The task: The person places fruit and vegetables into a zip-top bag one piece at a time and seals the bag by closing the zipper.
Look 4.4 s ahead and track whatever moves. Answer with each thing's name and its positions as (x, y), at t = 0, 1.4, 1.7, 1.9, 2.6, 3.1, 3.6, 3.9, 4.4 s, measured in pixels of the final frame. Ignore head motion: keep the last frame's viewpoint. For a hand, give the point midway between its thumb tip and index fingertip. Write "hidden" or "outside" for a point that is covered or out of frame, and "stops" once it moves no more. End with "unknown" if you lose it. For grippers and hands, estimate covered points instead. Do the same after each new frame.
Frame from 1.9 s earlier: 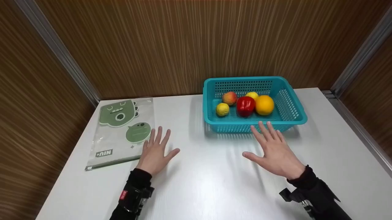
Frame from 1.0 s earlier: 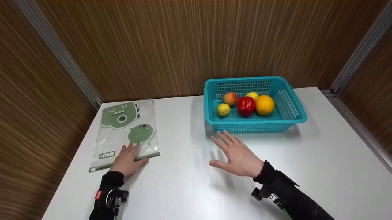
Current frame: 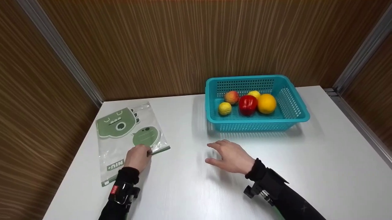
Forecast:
clear zip-top bag with green print: (129, 139) (161, 139) (165, 138) (168, 137) (168, 138) (169, 138) (167, 140) (162, 144) (161, 143)
left hand: (155, 153) (189, 152) (187, 155) (183, 160) (185, 157) (184, 149) (165, 137) (160, 132) (165, 133)
right hand: (211, 152) (198, 136) (201, 133) (203, 131) (200, 131) (200, 142) (201, 142) (203, 145) (199, 148)

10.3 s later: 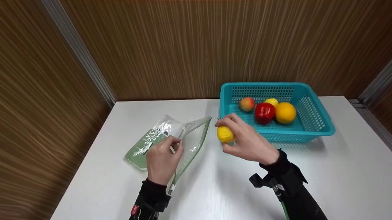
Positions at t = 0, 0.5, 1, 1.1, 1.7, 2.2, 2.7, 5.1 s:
clear zip-top bag with green print: (168, 144) (168, 144) (172, 144) (172, 144) (173, 145) (175, 148) (176, 148) (172, 146)
small yellow pear: (225, 134) (223, 138) (209, 147) (207, 147) (200, 151) (204, 156) (198, 159) (178, 151)
left hand: (184, 141) (185, 142) (189, 144) (190, 144) (189, 143) (190, 143) (197, 147) (185, 141)
right hand: (223, 134) (220, 139) (206, 146) (204, 146) (198, 149) (205, 155) (199, 158) (253, 114)

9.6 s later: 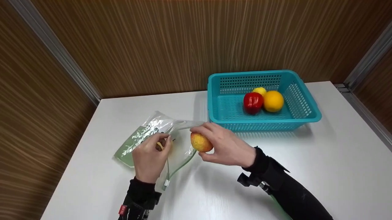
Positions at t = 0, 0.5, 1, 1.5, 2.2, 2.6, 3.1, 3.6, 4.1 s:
red and yellow peach: (201, 141) (185, 147) (186, 147) (187, 148) (177, 152) stops
right hand: (199, 140) (184, 146) (186, 145) (189, 145) (189, 148) (201, 148) (221, 136) (236, 129) (251, 111)

